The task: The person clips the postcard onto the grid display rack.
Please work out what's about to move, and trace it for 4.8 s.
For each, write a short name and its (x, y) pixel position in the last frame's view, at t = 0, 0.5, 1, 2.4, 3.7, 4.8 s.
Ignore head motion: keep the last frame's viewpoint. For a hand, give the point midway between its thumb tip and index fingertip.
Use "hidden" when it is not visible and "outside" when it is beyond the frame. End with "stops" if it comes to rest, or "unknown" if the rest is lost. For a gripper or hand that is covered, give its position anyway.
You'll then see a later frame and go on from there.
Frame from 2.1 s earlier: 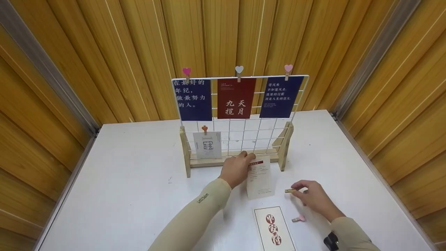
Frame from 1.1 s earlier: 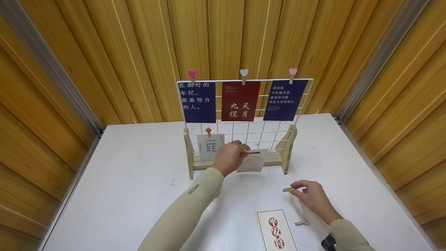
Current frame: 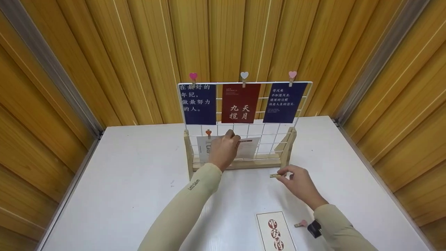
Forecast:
wooden clip with green decoration: (275, 175) (258, 160) (253, 147) hidden (243, 135) (242, 133)
right hand: (281, 179) (263, 163) (260, 149) (251, 136) (249, 135) (286, 151)

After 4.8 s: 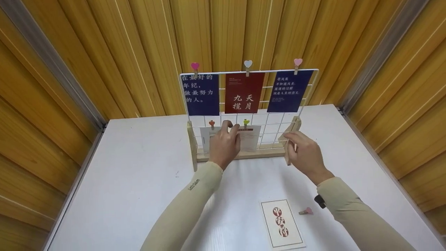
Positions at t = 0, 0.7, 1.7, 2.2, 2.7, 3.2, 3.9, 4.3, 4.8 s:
cream postcard with red calligraphy: (281, 222) (281, 222) (281, 222) (282, 224) (282, 223) (282, 222) (277, 209) (276, 198) (275, 185)
wooden clip with pink decoration: (306, 211) (306, 211) (305, 213) (304, 213) (301, 209) (300, 197) (302, 185) (302, 176) (299, 160)
left hand: (243, 132) (256, 152) (275, 192) (276, 208) (274, 210) (275, 212) (272, 192) (271, 181) (272, 171)
right hand: (291, 141) (311, 164) (312, 210) (311, 214) (309, 213) (305, 203) (308, 186) (308, 177) (303, 163)

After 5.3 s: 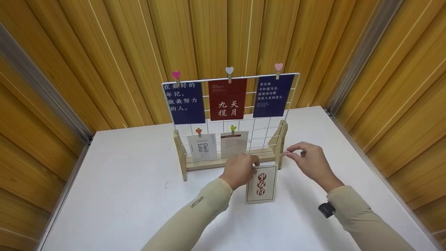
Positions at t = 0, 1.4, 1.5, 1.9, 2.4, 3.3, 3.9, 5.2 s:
cream postcard with red calligraphy: (261, 184) (266, 147) (267, 146) (265, 142) stops
wooden clip with pink decoration: (286, 153) (283, 143) (282, 141) (280, 135) (276, 129) (271, 127) stops
left hand: (261, 171) (265, 141) (266, 139) (262, 136) (261, 134) stops
right hand: (291, 156) (287, 144) (287, 144) (285, 137) (281, 131) (277, 128) stops

